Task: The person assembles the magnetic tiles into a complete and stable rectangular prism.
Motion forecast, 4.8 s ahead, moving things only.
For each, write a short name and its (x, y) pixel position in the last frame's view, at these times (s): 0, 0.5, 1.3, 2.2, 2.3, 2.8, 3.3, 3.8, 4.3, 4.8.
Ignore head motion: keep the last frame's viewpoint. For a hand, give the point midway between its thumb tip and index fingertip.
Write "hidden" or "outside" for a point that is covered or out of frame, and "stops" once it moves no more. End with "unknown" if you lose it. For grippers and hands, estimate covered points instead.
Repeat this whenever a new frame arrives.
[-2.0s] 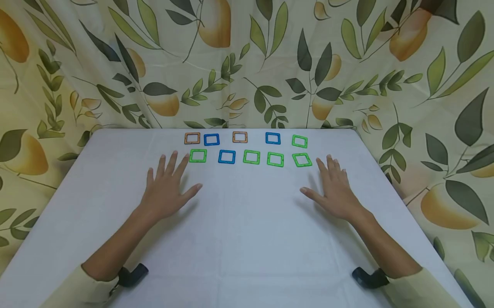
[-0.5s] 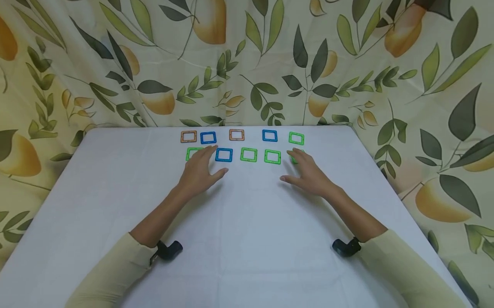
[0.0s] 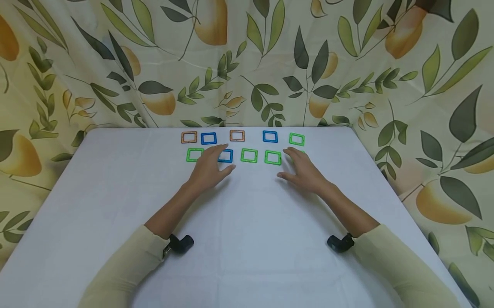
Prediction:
left hand: (240, 156) (248, 152) (258, 148) (259, 153) (259, 155) (258, 156) stops
right hand: (289, 162) (286, 158) (283, 154) (279, 159) stops

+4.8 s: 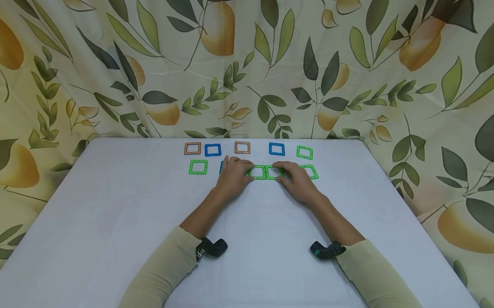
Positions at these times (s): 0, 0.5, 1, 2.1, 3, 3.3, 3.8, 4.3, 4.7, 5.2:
green square magnetic tile: (258, 172) (257, 172) (257, 172) (255, 175) (248, 181) stops
green square magnetic tile: (276, 172) (275, 173) (274, 172) (272, 176) (266, 180) stops
left hand: (263, 172) (263, 172) (262, 170) (238, 166) stops
right hand: (283, 172) (283, 172) (283, 172) (280, 175) (275, 180) stops

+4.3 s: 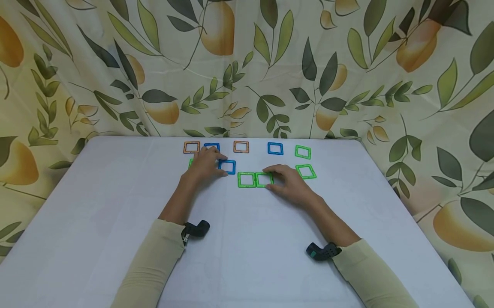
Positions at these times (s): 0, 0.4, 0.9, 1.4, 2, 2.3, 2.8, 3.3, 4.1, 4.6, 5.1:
blue square magnetic tile: (227, 167) (227, 167) (227, 164) (229, 161) (231, 161) (232, 162) (233, 164) (236, 165) (235, 164) (237, 167) (237, 168)
left hand: (236, 166) (236, 166) (236, 165) (237, 163) (239, 164) (241, 166) (242, 168) (245, 169) (246, 168) (247, 170) (248, 172)

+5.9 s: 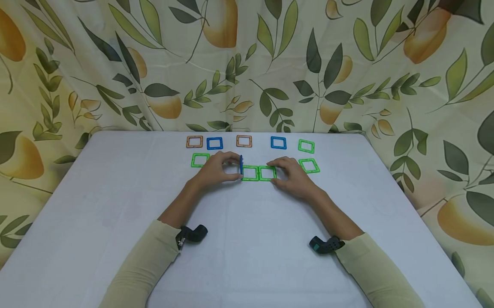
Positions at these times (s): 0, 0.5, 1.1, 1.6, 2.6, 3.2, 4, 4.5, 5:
right hand: (277, 173) (277, 173) (277, 173) (277, 173) (277, 173) (292, 167) (307, 167) (319, 166) (321, 164)

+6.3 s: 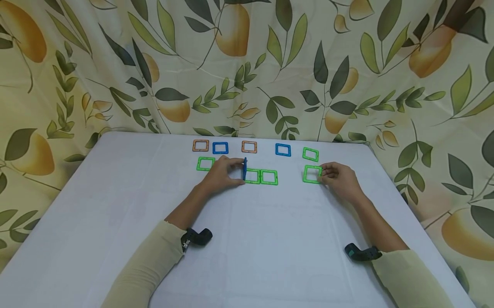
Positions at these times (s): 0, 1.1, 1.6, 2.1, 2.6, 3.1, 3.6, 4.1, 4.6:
green square magnetic tile: (313, 175) (291, 173) (282, 174) (275, 174) (270, 175) (263, 176) (258, 176) stops
right hand: (328, 174) (309, 172) (299, 173) (292, 174) (286, 174) (280, 175) (275, 175) (271, 175) (271, 181)

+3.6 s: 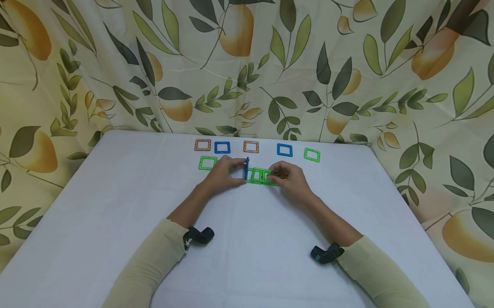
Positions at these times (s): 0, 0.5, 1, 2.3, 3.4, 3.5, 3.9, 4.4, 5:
right hand: (277, 175) (273, 175) (273, 181) (273, 183) (274, 182) (274, 182) (288, 177) (307, 164) (319, 154)

